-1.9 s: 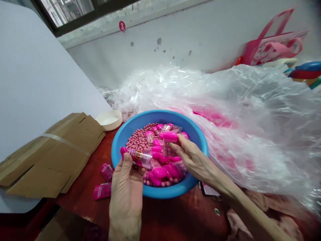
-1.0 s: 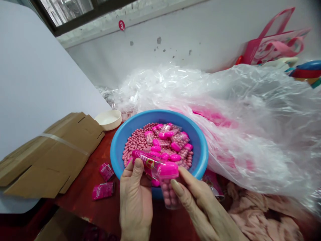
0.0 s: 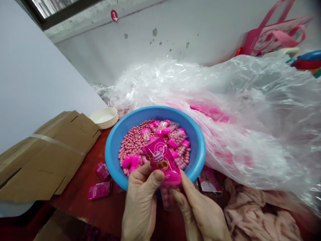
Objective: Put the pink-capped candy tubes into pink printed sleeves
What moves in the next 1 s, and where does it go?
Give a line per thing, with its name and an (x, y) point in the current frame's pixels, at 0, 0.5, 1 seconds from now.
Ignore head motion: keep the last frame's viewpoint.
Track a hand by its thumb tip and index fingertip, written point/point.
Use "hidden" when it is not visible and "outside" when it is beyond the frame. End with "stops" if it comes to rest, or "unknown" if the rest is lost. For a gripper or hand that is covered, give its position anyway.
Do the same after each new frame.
right hand: (177, 195)/(175, 164) (175, 188)/(182, 161) (174, 190)/(172, 158)

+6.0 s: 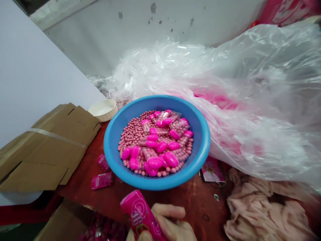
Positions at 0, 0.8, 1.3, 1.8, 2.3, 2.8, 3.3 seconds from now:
crumpled beige-pink cloth: (263, 209) (263, 209) (263, 209) (288, 218) (308, 232) stops

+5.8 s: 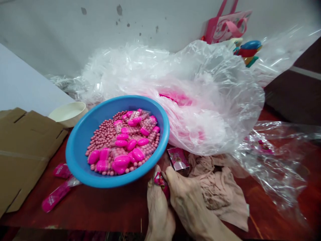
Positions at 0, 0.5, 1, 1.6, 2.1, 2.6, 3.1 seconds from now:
pink printed sleeve: (161, 183) (153, 187) (168, 185) (161, 182) (175, 194) (165, 197) (158, 185)
right hand: (173, 172)/(168, 183) (166, 188)/(157, 187) (176, 170)/(175, 178) (173, 206)/(164, 184) (172, 176)/(176, 192) (174, 194)/(173, 208) (164, 206)/(161, 200)

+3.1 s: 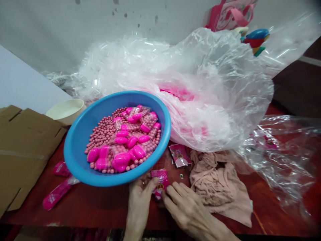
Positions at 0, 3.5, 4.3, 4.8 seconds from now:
pink printed sleeve: (160, 183) (151, 175) stops
pink printed sleeve: hidden (64, 141) (86, 140) (90, 129)
left hand: (155, 175)/(154, 170) (67, 139)/(67, 145) (90, 139)/(87, 142) (91, 127)/(91, 127)
right hand: (166, 204)/(162, 197) (119, 135)/(118, 133) (140, 140)/(130, 138) (136, 139)/(125, 129)

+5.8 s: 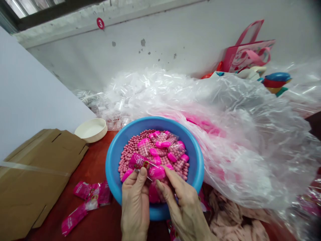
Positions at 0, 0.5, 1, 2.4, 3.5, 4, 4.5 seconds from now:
pink-capped candy tube: (157, 182) (163, 187) (164, 192) (159, 188) (167, 192) (167, 187) (167, 183)
large clear plastic bag with pink contents: (243, 137) (243, 137) (243, 137) (243, 137) (243, 137) (244, 129) (242, 126)
left hand: (148, 166)/(145, 167) (161, 179)/(149, 169) unknown
right hand: (162, 182)/(159, 166) (163, 195)/(162, 167) (161, 208)/(170, 169) (158, 199)/(170, 166) (175, 206)/(185, 162) (221, 156)/(215, 142) (214, 143)/(214, 138)

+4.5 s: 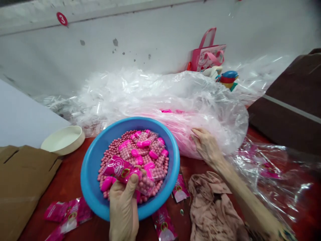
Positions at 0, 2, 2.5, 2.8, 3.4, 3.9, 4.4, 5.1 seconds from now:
pink printed sleeve: (119, 169) (123, 173) (136, 170) (144, 170) (135, 161) stops
pink-capped candy tube: (142, 181) (140, 191) (141, 196) (147, 194) (140, 185) (140, 188) (139, 190) (142, 189)
left hand: (136, 170)/(134, 170) (145, 189)/(145, 188) (146, 189)/(143, 181) (151, 186)/(139, 181) (141, 173)/(134, 175) (134, 178)/(132, 181) (133, 179)/(130, 173) (139, 179)/(130, 175)
right hand: (186, 135)/(186, 131) (156, 186)/(150, 177) (144, 176)/(145, 184) (153, 169)/(153, 185) (145, 170)/(141, 176) (142, 181)/(141, 173) (150, 185)/(145, 176) (155, 178)/(147, 184)

